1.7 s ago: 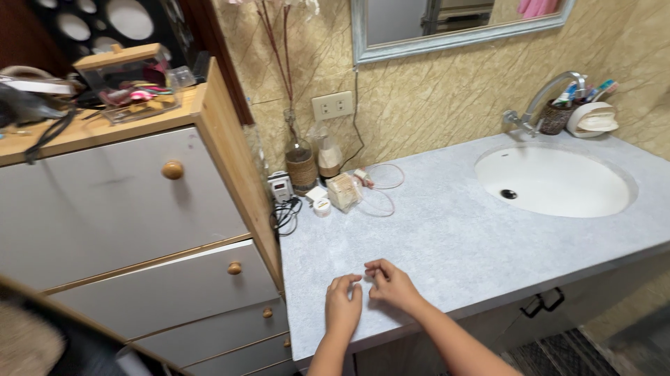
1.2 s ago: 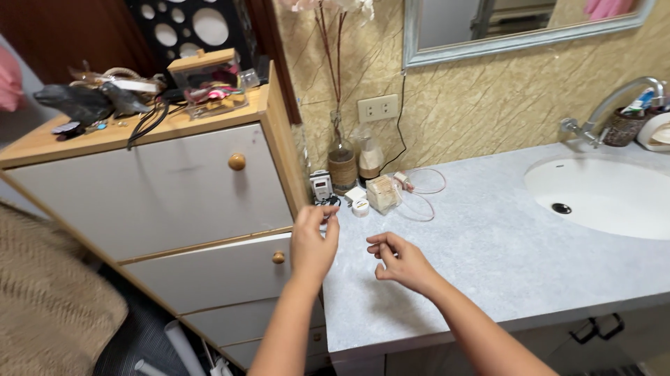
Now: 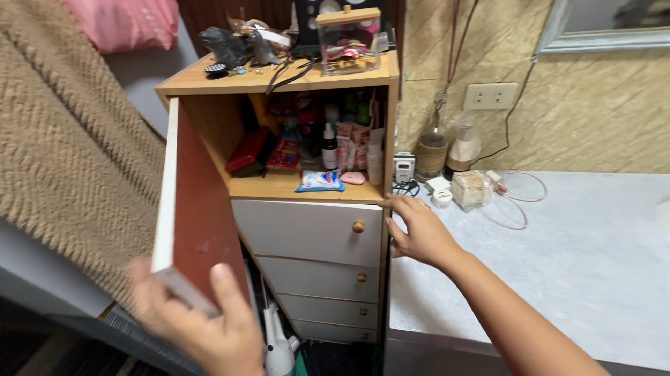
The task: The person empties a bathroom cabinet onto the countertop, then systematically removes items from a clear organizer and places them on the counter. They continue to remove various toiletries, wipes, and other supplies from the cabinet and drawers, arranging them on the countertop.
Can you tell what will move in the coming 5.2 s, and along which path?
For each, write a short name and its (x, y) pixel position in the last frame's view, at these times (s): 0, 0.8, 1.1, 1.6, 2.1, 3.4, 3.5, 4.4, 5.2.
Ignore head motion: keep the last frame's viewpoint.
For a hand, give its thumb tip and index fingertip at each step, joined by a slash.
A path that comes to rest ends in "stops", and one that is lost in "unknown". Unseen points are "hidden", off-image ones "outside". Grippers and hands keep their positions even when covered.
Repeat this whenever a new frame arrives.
cabinet door, white outside and red-brown inside: (201, 209) (177, 208) stops
small white bottle: (375, 159) (375, 159) (382, 154) (427, 219) (519, 249) (609, 253) stops
blue and white soap packet: (320, 182) (320, 182) (320, 182) (320, 182) (355, 197) (517, 232) stops
small pink case: (353, 178) (353, 178) (353, 178) (353, 178) (353, 178) (369, 190) (379, 197) (464, 212) (464, 212)
clear plastic organizer tray: (343, 157) (343, 157) (343, 157) (343, 157) (343, 157) (343, 157) (343, 157) (343, 157) (361, 165)
left hand: (220, 268)/(150, 266) (374, 183)/(366, 162) (387, 168)/(380, 140) (393, 192)/(376, 173) (352, 210)/(344, 188) (379, 198)/(377, 186) (379, 205)/(379, 192) (359, 175)/(351, 158) (346, 170)/(346, 166)
right hand: (388, 222)/(383, 204) (391, 218)/(384, 203) (398, 219)/(390, 204) (423, 242)/(434, 217) (510, 266)/(527, 252) (449, 248)/(442, 231) (439, 239)/(429, 228) (446, 254)/(449, 226) (399, 218)/(396, 202)

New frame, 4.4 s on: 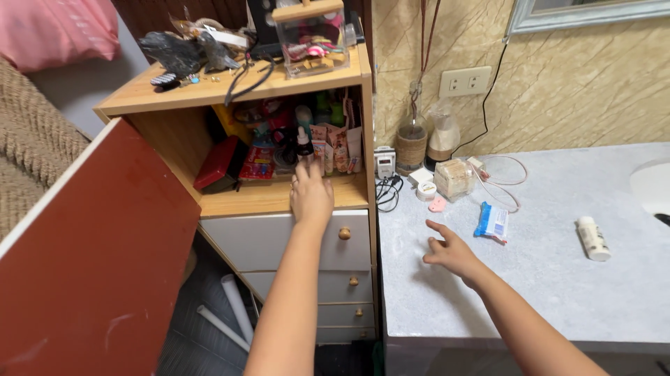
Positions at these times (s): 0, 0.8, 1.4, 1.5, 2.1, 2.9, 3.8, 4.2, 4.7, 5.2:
clear plastic organizer tray: (331, 160) (331, 171) (328, 200) (333, 200) (328, 214) (344, 258) (423, 304) (422, 288) (440, 274) (433, 261)
cup holding a green bottle and brushes: (338, 115) (338, 115) (338, 115) (338, 115) (338, 115) (338, 115) (338, 115) (338, 115) (338, 115) (454, 249)
left hand: (328, 182)/(317, 164) (314, 178)/(313, 174) (311, 214)/(308, 210) (297, 208)/(290, 205) (286, 204)/(306, 202) (297, 242)/(325, 235) (380, 298)/(392, 293) (385, 281)/(385, 280) (421, 262)/(405, 250) (465, 276)/(455, 258)
right hand: (426, 254)/(427, 224) (374, 225)/(370, 207) (357, 214)/(373, 199) (352, 215)/(375, 195) (359, 228)/(376, 203) (404, 280)/(396, 246) (499, 328)/(476, 294) (483, 316)/(474, 286) (483, 272)/(488, 245) (462, 247)/(471, 244)

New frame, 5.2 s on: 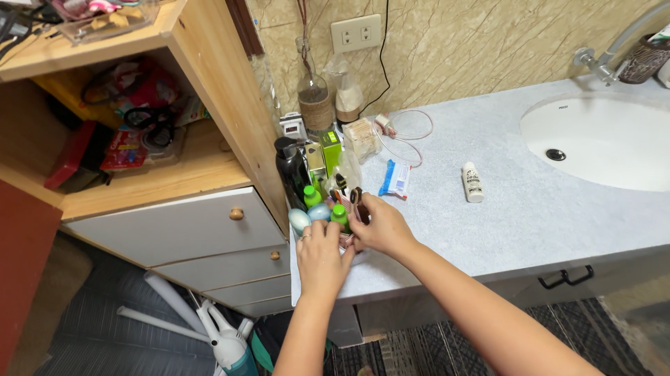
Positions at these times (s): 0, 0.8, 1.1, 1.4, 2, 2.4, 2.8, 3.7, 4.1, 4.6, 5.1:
cup holding a green bottle and brushes: (343, 220) (383, 200) (407, 189) (436, 190) (454, 129) stops
plain white tube: (369, 251) (369, 251) (369, 251) (369, 251) (359, 222) (373, 216) (416, 295) (416, 295) (416, 295) (416, 295) outside
peach-pink tube with black cap: hidden hidden hidden (380, 238) (379, 237) (408, 216) (431, 200) (444, 165) stops
left hand: (352, 247)/(339, 231) (393, 210)/(362, 164) (426, 188)/(394, 165) (459, 186)/(420, 168) (387, 246)/(366, 205) (383, 220)/(367, 216) (428, 198)/(405, 172) (383, 266)/(381, 260) (395, 329)/(393, 323) outside outside
right hand: (350, 218)/(361, 213) (397, 173)/(394, 168) (424, 182)/(423, 148) (439, 218)/(436, 175) (427, 180)/(446, 147) (381, 256)/(381, 214) (426, 219)/(431, 195) (425, 263)/(413, 253) (431, 345)/(417, 342) (443, 366)/(429, 359) (448, 374)/(434, 367)

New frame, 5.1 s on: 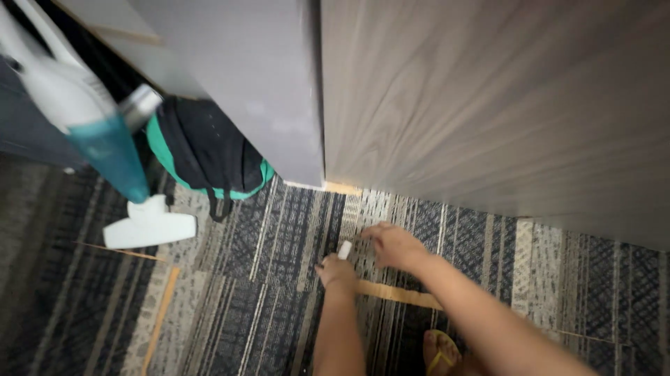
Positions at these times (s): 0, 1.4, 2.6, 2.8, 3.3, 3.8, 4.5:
plain white tube: (344, 250) outside stops

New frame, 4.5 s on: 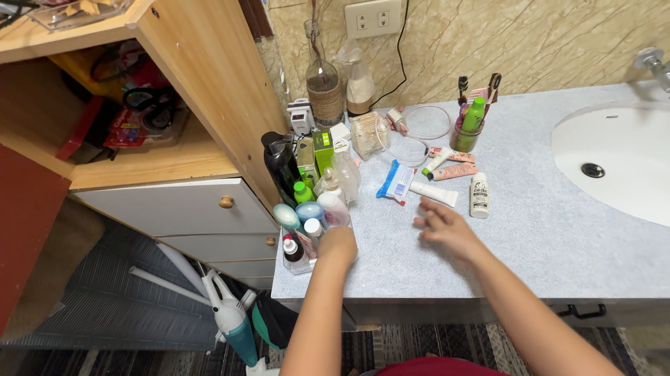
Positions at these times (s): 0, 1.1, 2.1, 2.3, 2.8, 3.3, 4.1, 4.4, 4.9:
clear bottle with white cap: (314, 230) (341, 220) (373, 165) stops
slim white and orange tube: hidden hidden hidden hidden (350, 234) (410, 228) (421, 192) stops
red-pink floral tube with round label: hidden hidden hidden hidden (324, 226) (324, 226) (335, 217) (404, 208) (478, 171)
left hand: (346, 242)/(348, 242) (361, 227)/(363, 216) (337, 247)/(345, 224) (345, 255)/(347, 248) (351, 240)/(353, 240) (405, 225)/(411, 216) (345, 233)/(352, 224) (404, 230)/(408, 208) (364, 238)/(368, 227)
right hand: (422, 234)/(423, 201) (442, 202)/(463, 171) (390, 209)/(398, 176) (381, 224)/(379, 200) (378, 247)/(368, 236) (387, 259)/(389, 220) (409, 241)/(406, 212) (406, 246)/(405, 217) (444, 207)/(465, 173)

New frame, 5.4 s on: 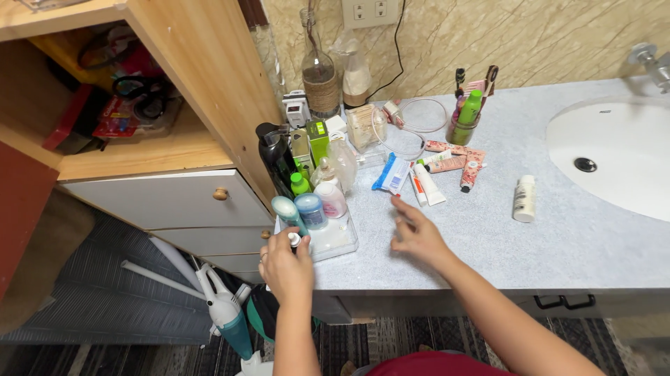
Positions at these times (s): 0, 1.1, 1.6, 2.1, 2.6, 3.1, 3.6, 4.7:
small white bottle: (524, 198) (501, 197) (574, 145) (524, 145) (512, 146) stops
brown dropper bottle: (294, 241) (411, 124) (406, 115) (401, 122) stops
small orange tube with red cap: (291, 231) (291, 231) (291, 231) (291, 231) (294, 226) (381, 236) (454, 183) (464, 174)
teal tube: (288, 213) (288, 213) (288, 213) (288, 213) (288, 213) (288, 213) (294, 214) (500, 209)
left hand: (307, 238)/(296, 230) (421, 127)/(415, 116) (407, 126)/(398, 103) (389, 220)/(387, 215) (304, 233)/(286, 223) (392, 240)/(377, 228) (321, 227)/(276, 206) (323, 220)/(307, 191)
right hand: (391, 231)/(391, 198) (481, 218)/(483, 196) (518, 183)/(536, 154) (497, 165)/(522, 144) (512, 163)/(545, 136) (385, 252)/(375, 240) (441, 222)/(455, 184) (461, 217)/(490, 182)

